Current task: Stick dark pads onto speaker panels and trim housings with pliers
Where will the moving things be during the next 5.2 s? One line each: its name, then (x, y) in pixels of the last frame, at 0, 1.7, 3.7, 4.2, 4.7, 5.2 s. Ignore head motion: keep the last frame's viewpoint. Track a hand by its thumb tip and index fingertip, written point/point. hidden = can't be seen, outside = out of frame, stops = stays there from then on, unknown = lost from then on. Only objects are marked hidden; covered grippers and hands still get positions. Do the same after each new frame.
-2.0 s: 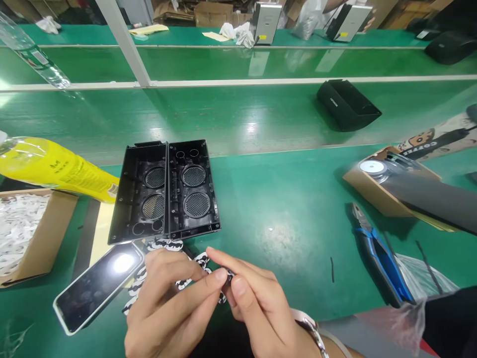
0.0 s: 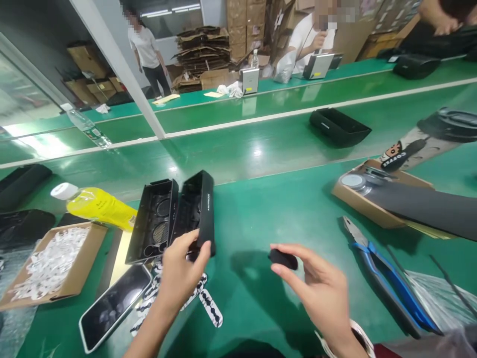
dark oval pad: (283, 260) (267, 292) hidden (242, 254) (231, 254) (227, 258)
black speaker housing: (195, 211) (261, 276) (252, 263) (220, 258) stops
left hand: (209, 246)/(206, 235) (216, 263)/(237, 278) (219, 269)/(256, 290) (197, 260)/(220, 263) (222, 280)/(216, 281) (226, 269)/(228, 267)
right hand: (275, 265)/(278, 252) (269, 314)/(255, 288) unknown

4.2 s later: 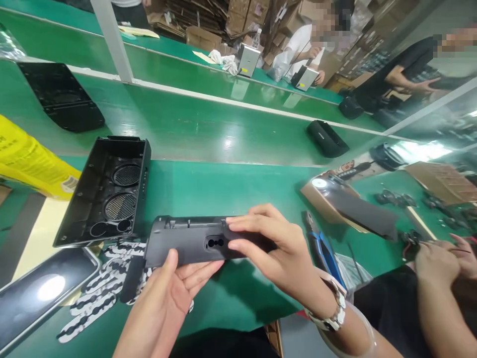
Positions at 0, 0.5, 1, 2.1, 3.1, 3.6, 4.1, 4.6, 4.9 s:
dark oval pad: (250, 239) (227, 238) (219, 242) (218, 243) (228, 234) (234, 239) stops
left hand: (181, 244)/(209, 247) (209, 266)/(203, 268) (212, 254)/(216, 252) (215, 256)/(219, 258) (228, 243)/(240, 233) (227, 243)/(245, 232) (229, 246)/(243, 232) (231, 246)/(244, 230) (232, 249)/(244, 233)
right hand: (234, 241)/(231, 229) (217, 244)/(215, 237) (219, 250)/(211, 244) (220, 252)/(210, 248) (249, 234)/(242, 228) (254, 234)/(249, 238) (260, 234)/(250, 243) stops

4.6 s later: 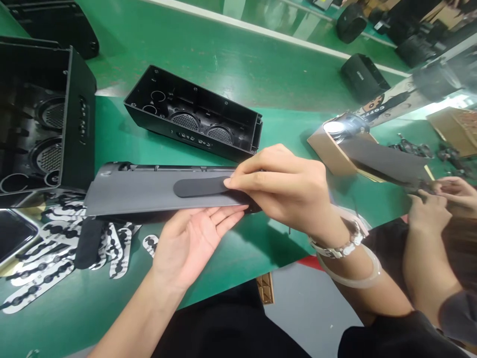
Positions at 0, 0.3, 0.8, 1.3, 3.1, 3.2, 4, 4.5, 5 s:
dark oval pad: (204, 187) (205, 187) (205, 189) (198, 197) hidden hidden hidden hidden hidden
black speaker housing: (171, 191) (171, 190) (169, 191) (160, 196) hidden hidden (282, 228) (318, 268) (318, 268)
black speaker housing: (195, 114) (195, 114) (195, 114) (195, 114) (195, 114) (195, 114) (195, 114) (182, 122) (134, 131)
blue-handled pliers: (325, 201) (325, 201) (325, 201) (325, 201) (325, 201) (325, 201) (325, 201) (349, 241) (411, 342)
left hand: (207, 200)/(225, 179) (209, 203)/(225, 182) (211, 203)/(226, 199) (227, 199)/(229, 201) (281, 255)/(274, 233) (282, 224)/(298, 183) (270, 183)/(267, 182) (228, 168)/(220, 166) (137, 199)/(144, 176)
right hand: (246, 176)/(229, 194) (244, 179)/(233, 194) (242, 184)/(234, 198) (241, 197)/(230, 204) (299, 230)/(249, 182) (329, 241)/(276, 202) (318, 198)/(322, 197) unknown

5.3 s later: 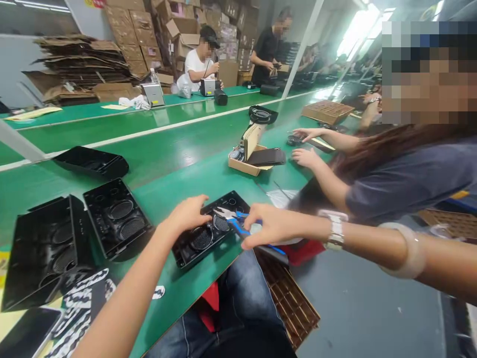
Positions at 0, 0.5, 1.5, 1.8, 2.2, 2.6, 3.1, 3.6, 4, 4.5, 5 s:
black speaker housing: (211, 231) (213, 239) (212, 240) (212, 240) (211, 236) (212, 235) (215, 234) (214, 240) (214, 242) (210, 243) (213, 239)
blue-handled pliers: (246, 229) (230, 213) (228, 206) (227, 205) (232, 213) (234, 217) (233, 218) (225, 245) (206, 247) (193, 241) (207, 260)
left hand: (207, 212)/(209, 201) (200, 220)/(203, 222) (201, 219)/(203, 223) (202, 220)/(204, 223) (202, 216)/(203, 215) (202, 216)/(204, 217) (203, 216)/(205, 216) (188, 243)/(193, 245) (186, 244)/(193, 247) (186, 243)/(192, 246) (187, 245)/(188, 237)
right hand: (241, 246)/(250, 240) (236, 238)/(250, 230) (233, 223)/(243, 215) (236, 219)/(246, 215) (240, 230)/(248, 228) (243, 233)/(249, 232) (241, 236)/(252, 236) (242, 271)/(264, 257) (223, 262)/(242, 253) (218, 253)/(235, 233) (226, 263)/(239, 256)

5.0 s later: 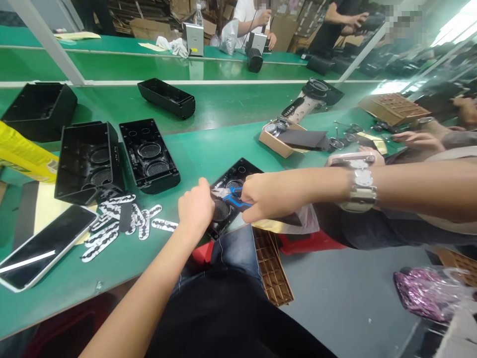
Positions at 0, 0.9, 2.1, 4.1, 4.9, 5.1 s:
dark oval pad: hidden hidden hidden (214, 190) (179, 217) (168, 221)
black speaker housing: (230, 197) (220, 187) (221, 194) (210, 204) (187, 227) (176, 220)
blue-handled pliers: (238, 200) (281, 214) (275, 174) (261, 175) stops
left hand: (205, 194)/(206, 189) (199, 190)/(200, 184) (197, 176)/(182, 197) (146, 221)/(145, 215) (118, 287)/(109, 221) (175, 258)/(136, 201)
right hand: (246, 215)/(261, 212) (297, 255)/(311, 261) (268, 179)/(275, 187) (217, 207)/(209, 210) (186, 234)/(179, 239) (173, 237)/(170, 239)

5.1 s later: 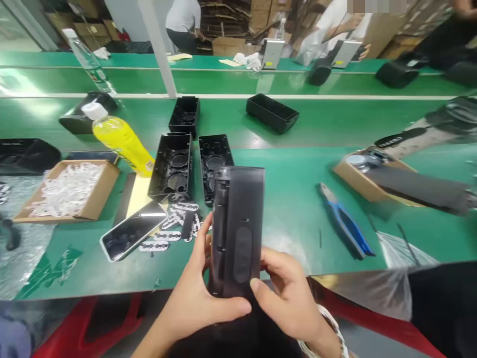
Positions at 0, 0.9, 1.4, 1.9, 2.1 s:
dark oval pad: (242, 255) (247, 255) (250, 255) (253, 266) (259, 269)
black speaker housing: (237, 244) (240, 249) (241, 252) (242, 256) (247, 256)
left hand: (251, 308)/(211, 218) (95, 226)/(98, 225) (268, 322)/(237, 225) (255, 318)/(214, 216) (260, 317)/(220, 216)

